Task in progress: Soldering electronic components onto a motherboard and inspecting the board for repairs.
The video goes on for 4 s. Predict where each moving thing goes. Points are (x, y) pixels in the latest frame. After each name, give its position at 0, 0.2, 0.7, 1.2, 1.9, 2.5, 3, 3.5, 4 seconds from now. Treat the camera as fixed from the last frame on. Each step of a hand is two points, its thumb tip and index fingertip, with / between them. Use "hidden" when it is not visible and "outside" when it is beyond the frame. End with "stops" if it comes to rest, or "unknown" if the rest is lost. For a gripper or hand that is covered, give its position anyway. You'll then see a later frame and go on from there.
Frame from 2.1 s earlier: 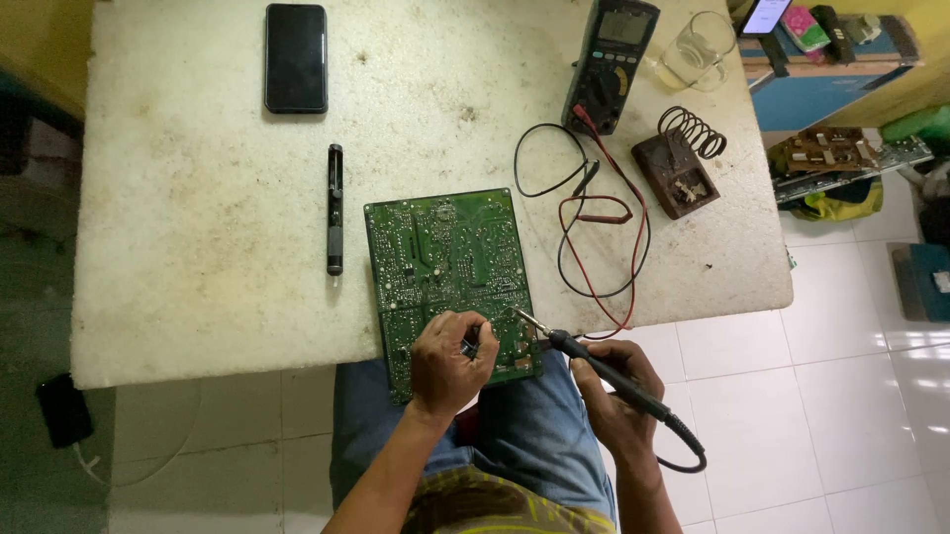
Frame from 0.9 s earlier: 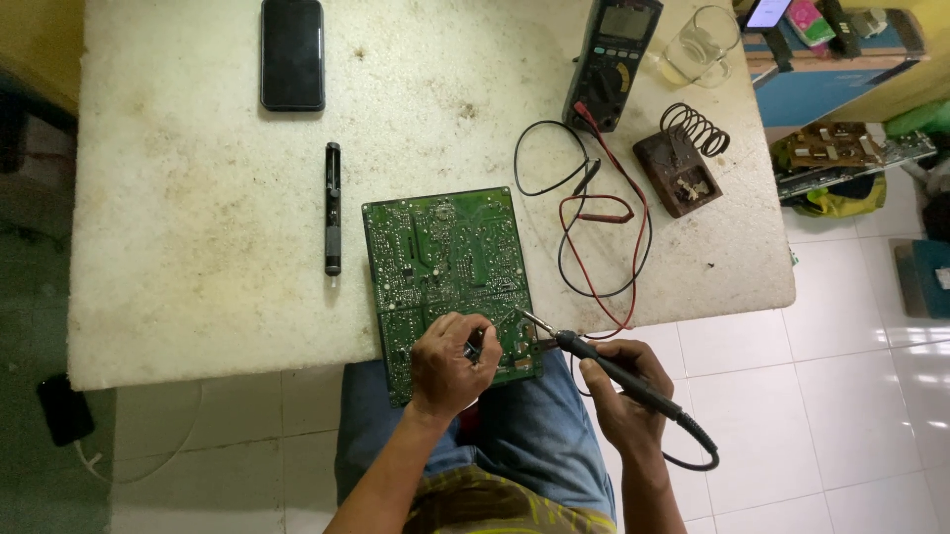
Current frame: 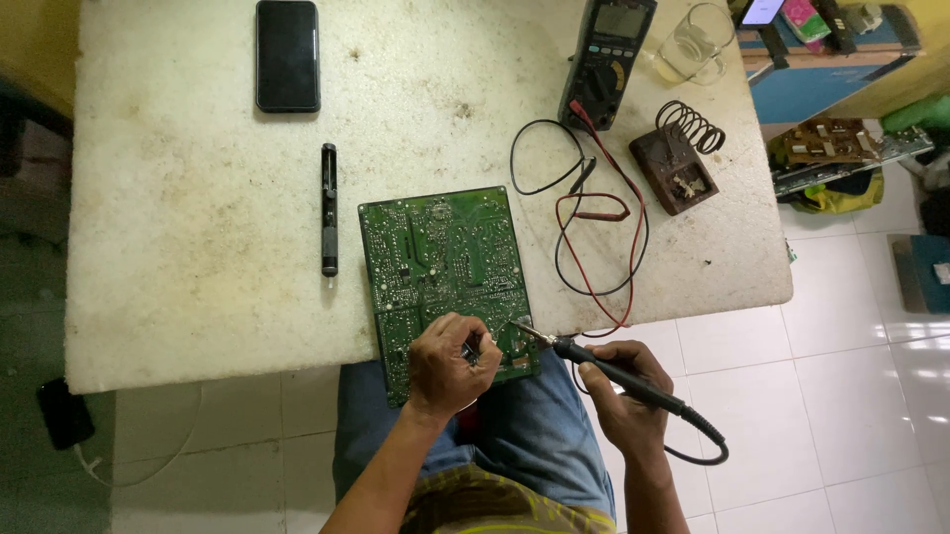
black soldering iron: (609, 371) (608, 373) (604, 372) (603, 372) (587, 369) (588, 369) (593, 374) (593, 376) (604, 379)
small blue spool of solder wire: (471, 349) (469, 348) (469, 349) (455, 358) (447, 355) (449, 353) (447, 358) (450, 359) (458, 362)
left hand: (483, 337)/(481, 342) (481, 338)/(479, 344) (479, 339)/(478, 344) (469, 342)/(470, 347) (460, 340)/(464, 347) (462, 338)/(465, 341) (464, 345)/(465, 349) (465, 346)/(465, 351) (475, 349)/(474, 350)
right hand: (587, 365)/(597, 357) (587, 367)/(597, 358) (583, 367)/(593, 358) (581, 368)/(592, 359) (566, 365)/(576, 356) (566, 367)/(577, 358) (571, 372)/(582, 361) (570, 373)/(581, 362) (583, 376)/(594, 365)

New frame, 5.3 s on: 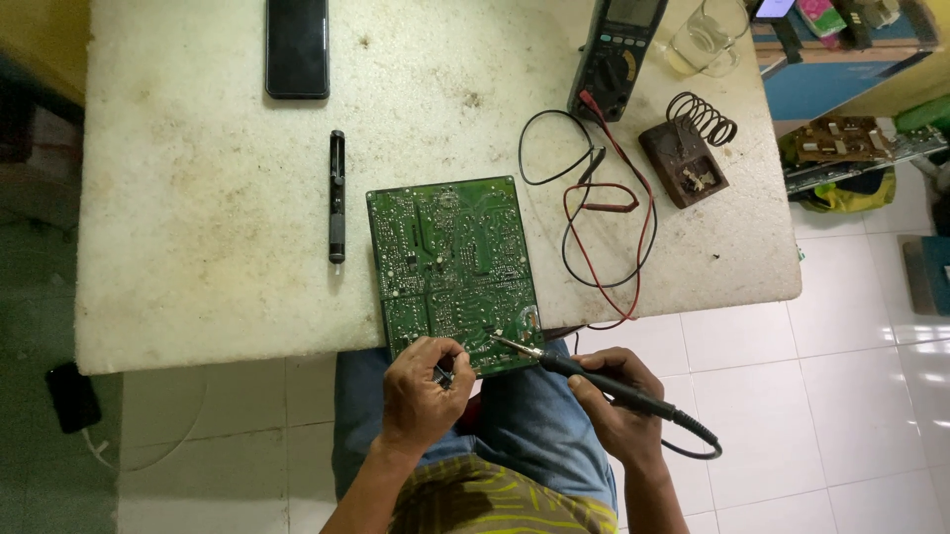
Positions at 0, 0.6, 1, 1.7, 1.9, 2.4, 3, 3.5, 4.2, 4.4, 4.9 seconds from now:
black soldering iron: (597, 381) (595, 380) (592, 384) (594, 381) (594, 380) (596, 374) (596, 317) (585, 297) stops
small blue spool of solder wire: (442, 372) (443, 368) (438, 344) (440, 293) (424, 285) (401, 298) (420, 295) (436, 301) stops
left hand: (461, 358)/(462, 359) (461, 354)/(462, 357) (457, 327)/(460, 326) (460, 274)/(460, 279) (444, 263)/(444, 267) (419, 280)/(421, 281) (439, 272)/(440, 276) (457, 281)/(455, 286) stops
right hand: (573, 378)/(583, 368) (571, 378)/(581, 368) (570, 382)/(579, 373) (571, 378)/(581, 369) (571, 377)/(581, 365) (572, 372)/(581, 360) (572, 313)/(590, 302) (556, 289)/(563, 288) (543, 284)/(555, 282) stops

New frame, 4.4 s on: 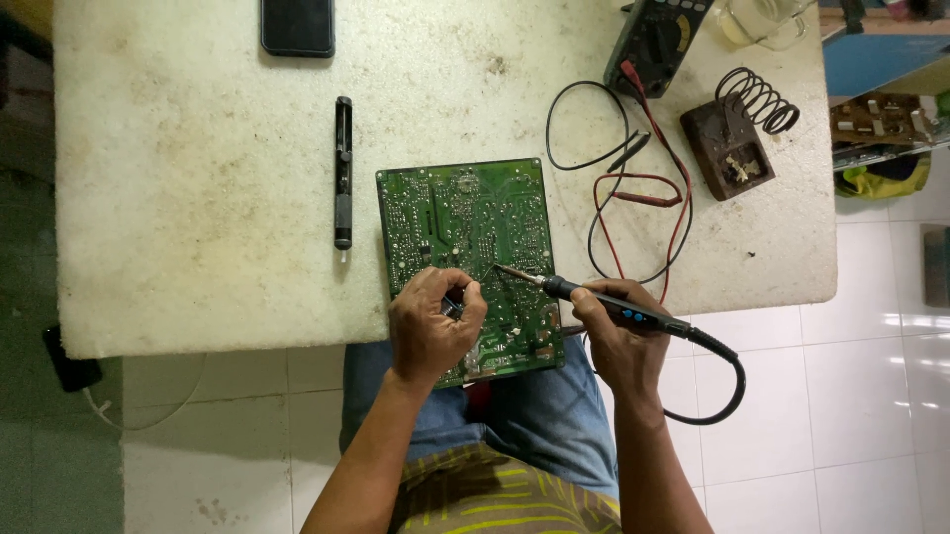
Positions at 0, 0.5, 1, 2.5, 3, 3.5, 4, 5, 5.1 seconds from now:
black soldering iron: (606, 304) (608, 305) (608, 305) (603, 295) (602, 291) (601, 291) (603, 280) stops
small blue spool of solder wire: (453, 303) (453, 303) (454, 302) (449, 295) (453, 290) (443, 272) (455, 281) stops
left hand: (472, 285)/(472, 290) (475, 284)/(474, 287) (476, 283)/(473, 287) (467, 269)/(471, 272) (471, 265)/(472, 270) (461, 246)/(464, 252) (474, 256)/(475, 262) stops
right hand: (569, 289)/(582, 286) (575, 289)/(590, 285) (573, 288)/(585, 284) (572, 278)/(583, 276) (571, 273)/(583, 271) (569, 273)/(582, 271) (571, 260)/(582, 258) stops

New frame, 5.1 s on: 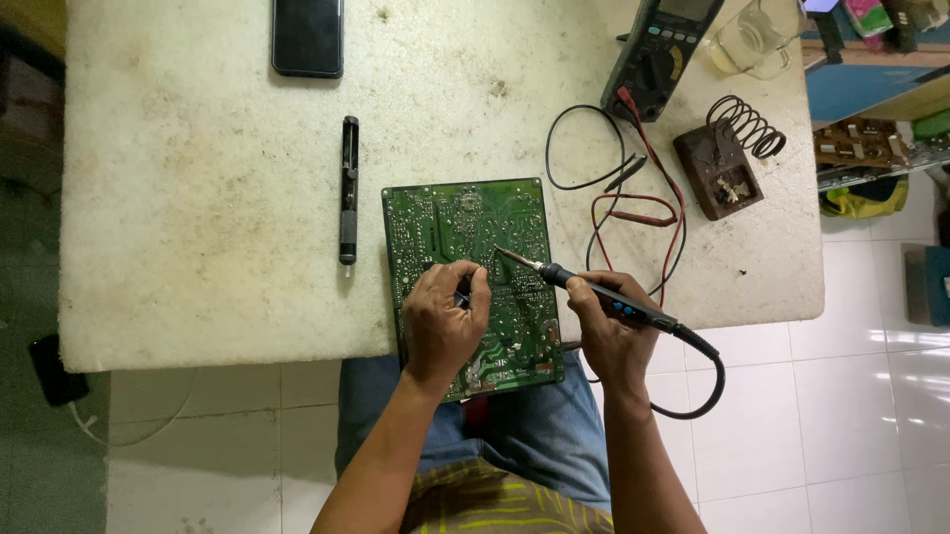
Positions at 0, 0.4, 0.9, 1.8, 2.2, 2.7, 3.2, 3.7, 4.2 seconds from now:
black soldering iron: (598, 295) (600, 293) (599, 290) (596, 293) (598, 288) (592, 279) (595, 265) (603, 268) (602, 269)
left hand: (480, 272)/(481, 276) (478, 268)/(479, 271) (479, 269)/(480, 273) (476, 274)/(477, 280) (477, 275)/(477, 279) (471, 260)/(474, 265) (469, 255)/(472, 260) (475, 257)/(476, 262) (477, 259)/(478, 263)
right hand: (568, 275)/(578, 273) (572, 272)/(580, 273) (568, 270)/(578, 270) (566, 272)/(576, 274) (566, 270)/(575, 270) (565, 258)/(576, 257) (562, 245)/(576, 246) (574, 247)/(584, 251) (573, 249)/(583, 253)

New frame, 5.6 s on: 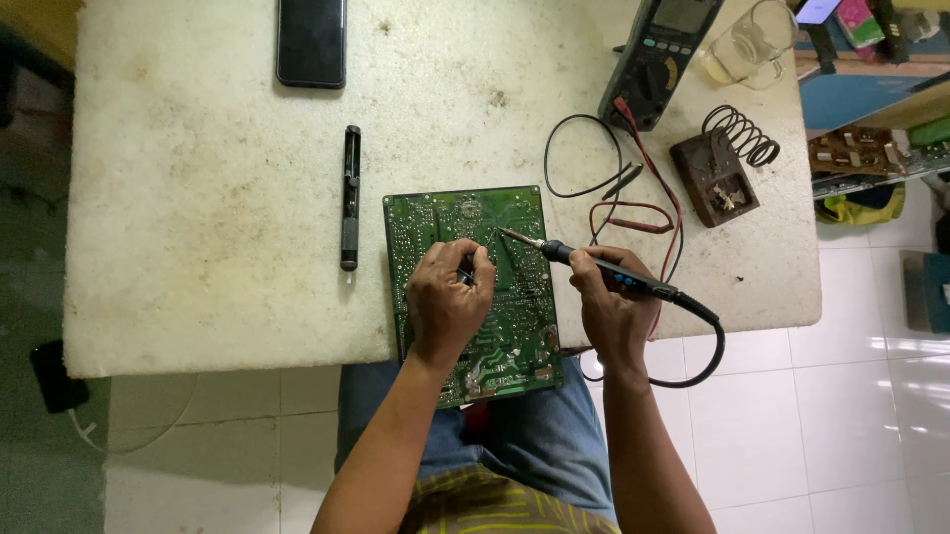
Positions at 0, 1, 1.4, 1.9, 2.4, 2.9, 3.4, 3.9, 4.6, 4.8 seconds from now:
black soldering iron: (600, 268) (603, 271) (607, 275) (607, 274) (606, 273) (605, 271) (607, 269) (624, 291) (637, 298) (638, 296)
small blue spool of solder wire: (466, 271) (466, 273) (472, 276) (474, 277) (473, 276) (474, 276) (475, 274) (419, 288) (364, 316) (367, 315)
left hand: (478, 251)/(481, 257) (480, 251)/(482, 257) (486, 256)/(487, 262) (487, 258)/(488, 262) (486, 257)/(489, 261) (488, 254)/(490, 256) (488, 251)/(490, 252) (443, 262)/(442, 264) (377, 294)/(376, 292) (379, 293)/(378, 292)
right hand: (573, 247)/(582, 249) (577, 250)/(586, 252) (579, 253)/(587, 258) (579, 253)/(587, 259) (579, 252)/(587, 259) (581, 251)/(588, 256) (580, 248)/(587, 252) (613, 272)/(607, 274) (634, 294)/(630, 285) (635, 293)/(631, 284)

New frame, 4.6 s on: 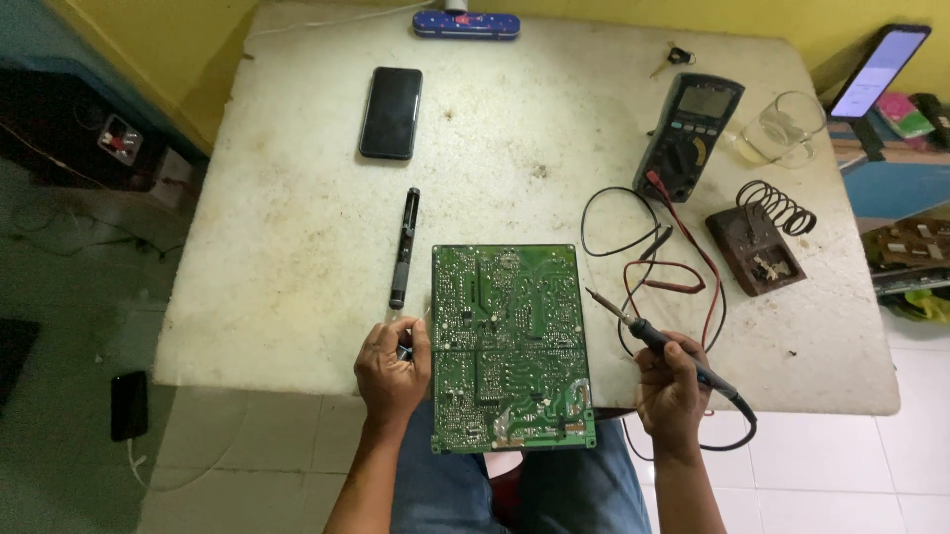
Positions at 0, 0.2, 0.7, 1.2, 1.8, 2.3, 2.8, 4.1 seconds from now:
black soldering iron: (675, 353) (676, 350) (672, 353) (670, 353) (670, 354) (669, 354) (669, 354) (601, 293)
small blue spool of solder wire: (404, 346) (406, 345) (406, 347) (408, 347) (408, 346) (408, 346) (407, 346) (446, 340)
left hand: (418, 326)/(417, 325) (420, 325)/(419, 325) (419, 325)/(418, 326) (420, 325)/(421, 327) (421, 326)/(420, 327) (421, 325)/(420, 327) (421, 326)/(421, 327) (468, 320)/(467, 324)
right hand: (671, 348)/(667, 339) (672, 347)/(668, 338) (668, 347)/(665, 339) (667, 342)/(667, 334) (665, 344)/(665, 336) (666, 344)/(665, 334) (665, 344)/(664, 334) (570, 284)/(582, 290)

